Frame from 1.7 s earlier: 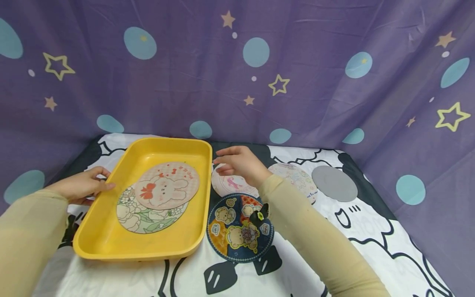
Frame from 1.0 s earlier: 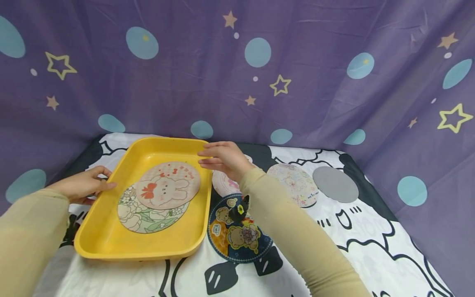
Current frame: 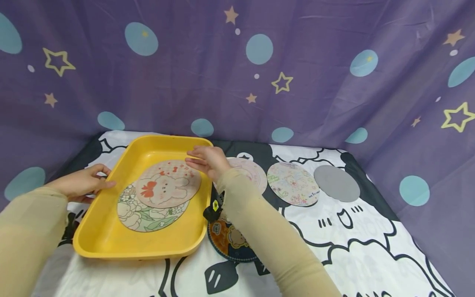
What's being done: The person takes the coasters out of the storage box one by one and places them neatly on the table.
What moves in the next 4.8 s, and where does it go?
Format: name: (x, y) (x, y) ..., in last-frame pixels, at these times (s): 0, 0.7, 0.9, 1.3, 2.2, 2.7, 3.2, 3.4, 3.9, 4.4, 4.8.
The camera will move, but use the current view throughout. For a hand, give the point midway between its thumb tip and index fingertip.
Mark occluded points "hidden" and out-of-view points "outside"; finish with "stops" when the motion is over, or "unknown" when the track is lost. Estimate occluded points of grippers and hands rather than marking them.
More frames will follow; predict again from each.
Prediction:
right hand: (188, 149) (185, 154) (184, 155) (178, 157) (185, 159) (186, 156) (185, 160) (182, 164) (180, 166) (177, 170) (175, 171)

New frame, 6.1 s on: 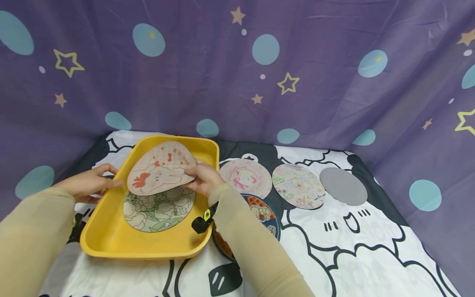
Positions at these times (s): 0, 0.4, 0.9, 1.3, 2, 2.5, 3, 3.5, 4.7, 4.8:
pink bunny coaster: (163, 168) (162, 165) (174, 162) (186, 165) (203, 169) (221, 171) (237, 176) (250, 181) (289, 200) (292, 201)
right hand: (178, 163) (181, 160) (195, 159) (206, 163) (222, 168) (240, 171) (257, 177) (269, 183) (306, 202) (308, 204)

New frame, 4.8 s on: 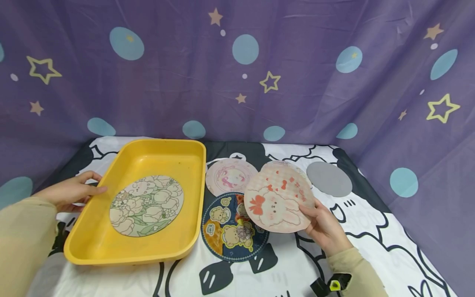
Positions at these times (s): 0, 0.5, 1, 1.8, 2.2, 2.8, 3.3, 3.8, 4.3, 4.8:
pink bunny coaster: (279, 197) (291, 205) (297, 211) (296, 215) (296, 218) (296, 221) stops
right hand: (295, 199) (306, 203) (312, 208) (308, 211) (307, 214) (307, 218) (315, 219) (322, 215) (324, 210) (317, 205)

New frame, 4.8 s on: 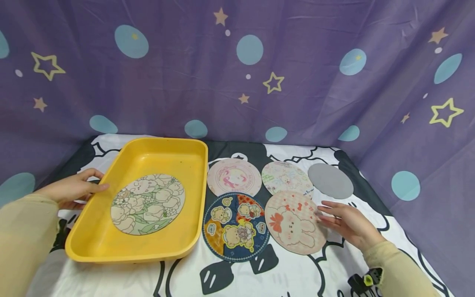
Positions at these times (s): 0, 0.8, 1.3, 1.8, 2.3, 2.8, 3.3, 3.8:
right hand: (318, 206) (302, 199) (295, 197) (288, 194) (280, 188) (270, 184) (261, 178) (253, 174)

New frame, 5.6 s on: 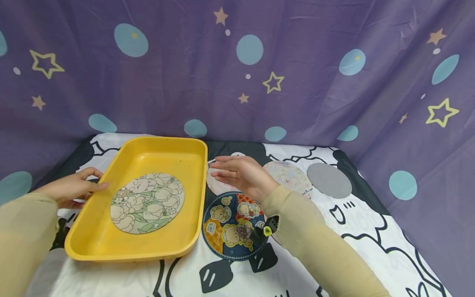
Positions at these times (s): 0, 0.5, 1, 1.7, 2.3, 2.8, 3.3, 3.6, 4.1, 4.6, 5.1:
right hand: (212, 160) (198, 157) (182, 157) (170, 160) (171, 164) (173, 166) (174, 168) (173, 169) (175, 169) (168, 179) (155, 183)

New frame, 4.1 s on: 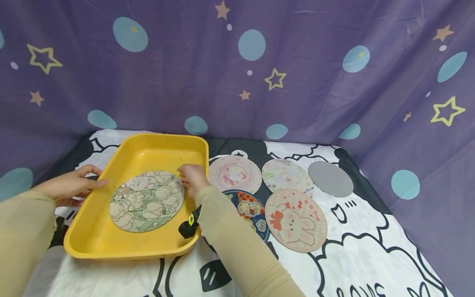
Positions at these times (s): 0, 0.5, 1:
right hand: (176, 167) (168, 177) (155, 181)

